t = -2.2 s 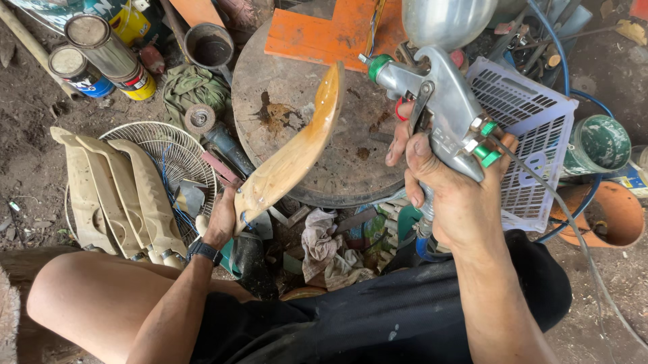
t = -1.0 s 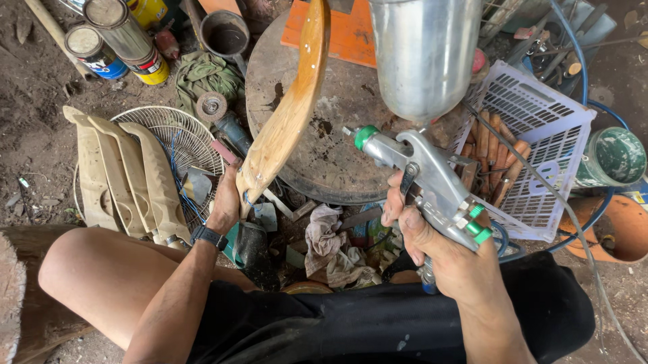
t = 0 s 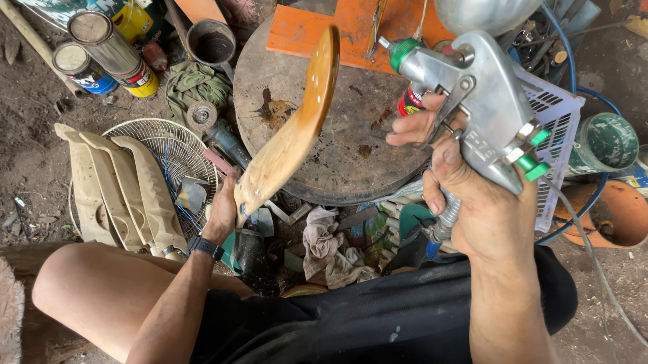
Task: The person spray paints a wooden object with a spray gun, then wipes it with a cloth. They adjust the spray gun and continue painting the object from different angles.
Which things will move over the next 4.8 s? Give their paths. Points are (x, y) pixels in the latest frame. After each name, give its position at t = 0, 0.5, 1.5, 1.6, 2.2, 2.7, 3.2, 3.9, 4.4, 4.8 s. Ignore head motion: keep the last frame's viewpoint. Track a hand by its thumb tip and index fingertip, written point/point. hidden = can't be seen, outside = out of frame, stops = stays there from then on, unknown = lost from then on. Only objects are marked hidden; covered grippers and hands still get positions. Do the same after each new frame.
curved wooden knife sheath: (296, 135) (304, 102) (300, 91) (303, 90) (313, 86) (318, 88) (311, 81) (298, 80) (323, 77) (337, 80)
metal spray gun with cup: (483, 89) (451, 110) (398, 173) (403, 164) (476, 92) (472, 93) (404, 143) (374, 169) (425, 122) (458, 89)
left hand: (231, 172)/(237, 172) (245, 149)/(264, 172) (250, 145)/(278, 152) (250, 144)/(279, 155) (252, 151)/(276, 160) (257, 159)/(281, 164) (259, 159)/(278, 156) (255, 158)/(274, 151) (263, 163)/(278, 165) (266, 170)/(278, 175)
right hand: (445, 139)/(432, 100) (412, 159)/(415, 137) (372, 211)/(369, 186) (376, 205)/(375, 183) (430, 150)/(430, 120) (428, 145)/(430, 118) (374, 184)/(379, 165) (355, 206)/(355, 179) (390, 161)/(400, 143) (414, 130)/(419, 114)

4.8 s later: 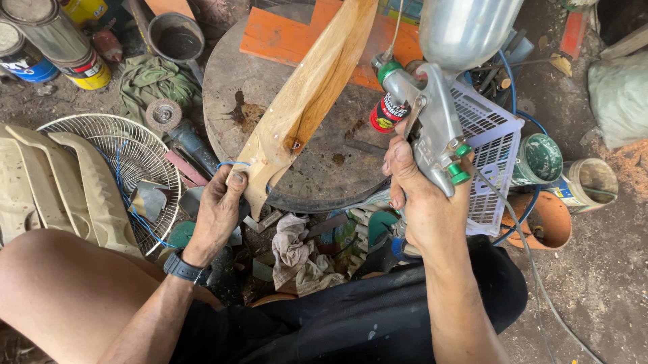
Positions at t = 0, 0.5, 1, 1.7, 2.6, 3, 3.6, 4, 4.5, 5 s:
curved wooden knife sheath: (313, 89) (320, 96) (316, 89) (298, 76) (280, 87) (296, 67) (292, 74) (282, 73) (277, 80) (261, 81)
metal spray gun with cup: (436, 106) (469, 91) (452, 92) (407, 127) (344, 177) (392, 131) (411, 117) (357, 161) (337, 169) (346, 177)
left hand: (239, 175)/(250, 180) (242, 180)/(253, 187) (272, 201)/(269, 181) (264, 183)/(257, 169) (265, 179)/(254, 175) (264, 183)/(254, 169) (267, 182)/(260, 167) (269, 176)/(262, 164) (269, 175)/(260, 165) (261, 173)/(252, 152)
right hand: (397, 142)/(399, 127) (426, 130)/(433, 93) (411, 137)/(421, 95) (373, 166)/(383, 146) (325, 215)/(325, 187) (360, 171)/(362, 151) (371, 159)/(376, 130) (336, 197)/(337, 178) (319, 212)/(320, 176) (329, 215)/(331, 197)

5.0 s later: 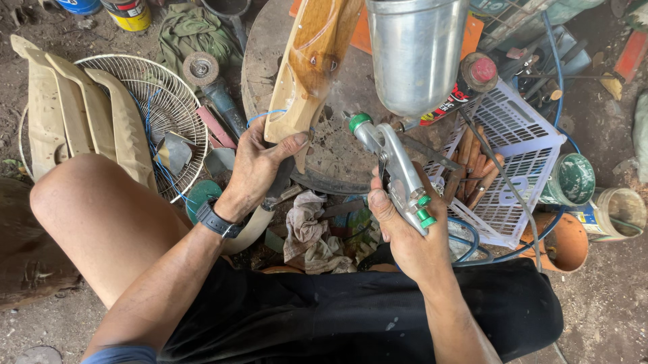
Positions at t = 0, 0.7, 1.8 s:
curved wooden knife sheath: (320, 42) (318, 43) (349, 17)
metal spray gun with cup: (397, 157) (409, 151) (454, 114)
left hand: (302, 139)/(294, 117) (299, 143)/(298, 117) (303, 146)/(279, 99)
right hand: (373, 191)/(375, 175) (382, 185)/(382, 158) (416, 152)/(420, 130)

